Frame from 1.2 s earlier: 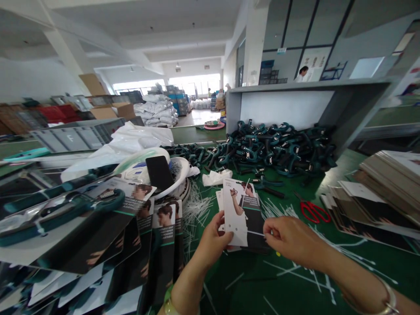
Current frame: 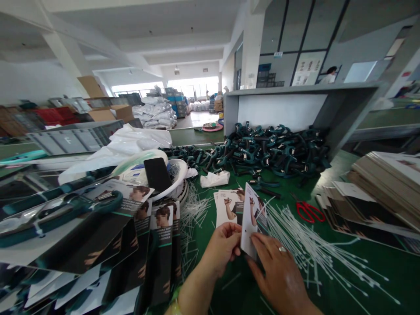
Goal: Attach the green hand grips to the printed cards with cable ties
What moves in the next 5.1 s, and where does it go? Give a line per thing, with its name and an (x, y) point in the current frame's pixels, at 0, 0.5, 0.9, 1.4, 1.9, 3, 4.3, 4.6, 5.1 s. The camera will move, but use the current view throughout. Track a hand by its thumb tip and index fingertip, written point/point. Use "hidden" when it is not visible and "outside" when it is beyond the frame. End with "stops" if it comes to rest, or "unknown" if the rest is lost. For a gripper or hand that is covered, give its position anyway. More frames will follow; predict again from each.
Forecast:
printed card: (251, 220) (254, 211) (261, 210) (258, 210) (256, 211) (241, 220) stops
green hand grip: (265, 187) (265, 187) (265, 187) (265, 187) (265, 187) (265, 187) (258, 179) (249, 173) (234, 216)
white cable tie: (240, 236) (257, 217) (263, 220) (261, 221) (258, 222) (246, 230) (243, 237) stops
left hand: (247, 232)/(243, 233) (252, 213)/(255, 216) (262, 215)/(261, 220) (261, 214)/(260, 220) (258, 217)/(256, 222) (246, 236)/(245, 231) (226, 236)/(226, 219) (230, 238)/(231, 221) (217, 234)/(219, 214)
right hand: (250, 255)/(252, 235) (272, 235)/(267, 224) (275, 230)/(274, 221) (273, 234)/(271, 224) (272, 234)/(269, 224) (258, 250)/(252, 239) (266, 188)/(258, 181) (258, 173)/(255, 172) (245, 216)/(242, 214)

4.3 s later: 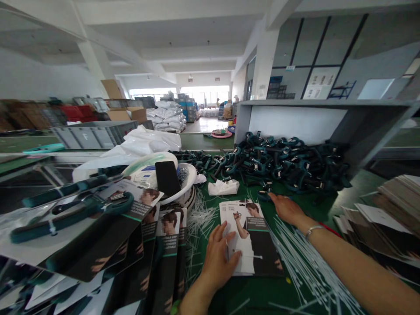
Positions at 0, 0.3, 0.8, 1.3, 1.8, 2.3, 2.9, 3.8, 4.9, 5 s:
green hand grip: (270, 192) (263, 186) (246, 233) stops
white cable tie: (243, 214) (243, 214) (243, 214) (247, 214) (248, 224) (248, 228) (249, 228) (248, 226) stops
left hand: (236, 253)/(235, 234) (240, 256)/(241, 237) (226, 250)/(229, 228) (243, 211)/(238, 205) (248, 221)/(250, 222) (246, 227)/(251, 229) (245, 228)/(252, 230) (243, 230)/(252, 227) (249, 230)/(248, 222) (247, 228)/(248, 221)
right hand: (279, 203)/(270, 194) (273, 187)/(269, 185) (258, 234)/(254, 231) (254, 235)/(254, 241) (252, 229)/(251, 234) (249, 233)/(250, 236) (249, 232)/(250, 236) (247, 229)/(250, 234) (253, 224)/(248, 227) (251, 223)/(248, 226)

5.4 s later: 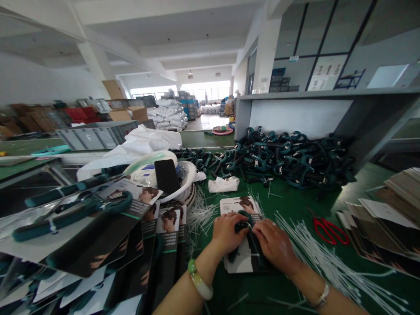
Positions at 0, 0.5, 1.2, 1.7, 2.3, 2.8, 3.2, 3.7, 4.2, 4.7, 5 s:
printed card: (247, 235) (245, 233) (247, 233) (246, 239) (246, 239) (246, 239) (246, 239) (246, 239) (246, 239) (246, 239) (253, 246)
green hand grip: (245, 233) (241, 228) (243, 231) (243, 230) (242, 230) (244, 232) (245, 234) (246, 238) (248, 236) (248, 238) (249, 242)
white cable tie: (249, 225) (241, 221) (244, 222) (244, 222) (242, 222) (244, 230) (244, 226) (244, 224) (248, 237) (249, 241) (234, 239)
left hand: (247, 229)/(247, 220) (240, 223)/(242, 214) (241, 227)/(244, 216) (243, 226)/(244, 227) (244, 227)/(244, 227) (242, 232)/(242, 229) (244, 228)/(245, 223) (246, 227)/(246, 221) (245, 231)/(242, 216) (253, 237)/(246, 222) (240, 227)/(235, 218)
right hand: (255, 228)/(252, 231) (250, 235)/(247, 242) (253, 227)/(248, 230) (250, 228)/(246, 230) (248, 225)/(245, 229) (252, 239)/(245, 242) (251, 230)/(246, 231) (248, 219)/(245, 224) (252, 253)/(250, 262) (253, 251)/(252, 258) (259, 263)/(255, 258)

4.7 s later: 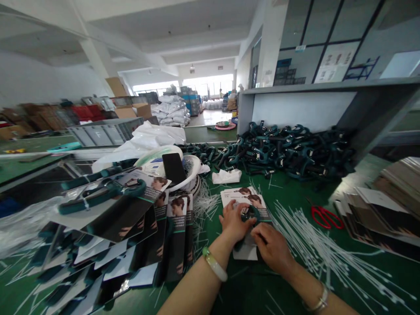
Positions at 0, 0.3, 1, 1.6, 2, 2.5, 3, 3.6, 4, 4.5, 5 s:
white cable tie: (251, 222) (236, 220) stops
left hand: (255, 221)/(249, 208) (242, 211)/(238, 204) (248, 239)/(250, 240) (244, 237)/(250, 237) (244, 237)/(250, 238) (244, 236)/(249, 237) (245, 237)/(250, 238) (244, 237)/(250, 239) (245, 237)/(250, 238) (245, 237)/(250, 239) (249, 238)/(252, 239)
right hand: (254, 231)/(253, 237) (260, 240)/(256, 237) (257, 237)/(252, 233) (257, 236)/(253, 235) (257, 236)/(253, 236) (256, 236)/(253, 235) (256, 235)/(251, 235) (258, 236)/(253, 234) (259, 235)/(253, 234) (255, 235)/(251, 236) (262, 239)/(253, 236)

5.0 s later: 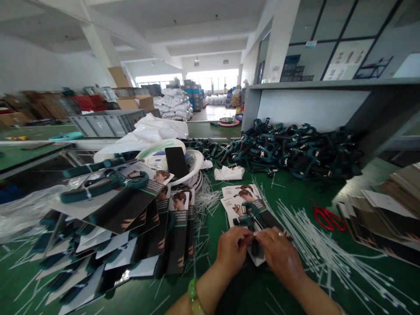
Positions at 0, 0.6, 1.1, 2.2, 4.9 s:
printed card: (255, 226) (257, 227) (257, 225) (250, 217) (256, 222)
green hand grip: (252, 223) (253, 224) (255, 222) (248, 216) (257, 217)
white cable tie: (254, 234) (259, 235) (249, 230) (251, 226) (262, 238)
white cable tie: (240, 218) (240, 218) (240, 218) (240, 218) (256, 212)
left hand: (250, 236)/(254, 237) (257, 238)/(259, 237) (249, 234)/(252, 234) (244, 229)/(247, 228) (256, 221)/(257, 224)
right hand: (264, 238)/(254, 235) (264, 234)/(261, 239) (254, 231)/(249, 229) (260, 226)/(257, 230) (321, 214)/(324, 214)

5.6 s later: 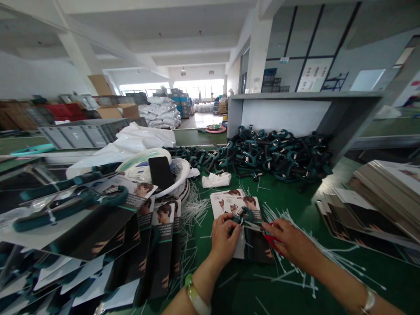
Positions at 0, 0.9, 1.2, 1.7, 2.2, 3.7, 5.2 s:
printed card: (241, 227) (242, 228) (243, 228) (243, 228) (243, 229) (257, 244) (256, 246)
green hand grip: (241, 223) (242, 224) (243, 224) (243, 224) (240, 224) (250, 244) (249, 244)
red scissors: (266, 233) (257, 230) (265, 236) (259, 233) (258, 235) (261, 246) (259, 245)
white cable tie: (247, 244) (247, 244) (247, 244) (238, 237) (236, 241) (238, 246) (240, 238)
left hand: (238, 226)/(240, 230) (238, 225)/(240, 230) (221, 216)/(220, 213) (234, 235)/(228, 235) (230, 238)/(229, 232) (236, 244)/(238, 235) (237, 241)/(235, 237)
right hand: (276, 239)/(261, 225) (265, 230)/(254, 223) (269, 244)/(261, 235) (264, 252)/(255, 235) (263, 254)/(252, 238) (270, 267)/(256, 250) (265, 269)/(254, 248)

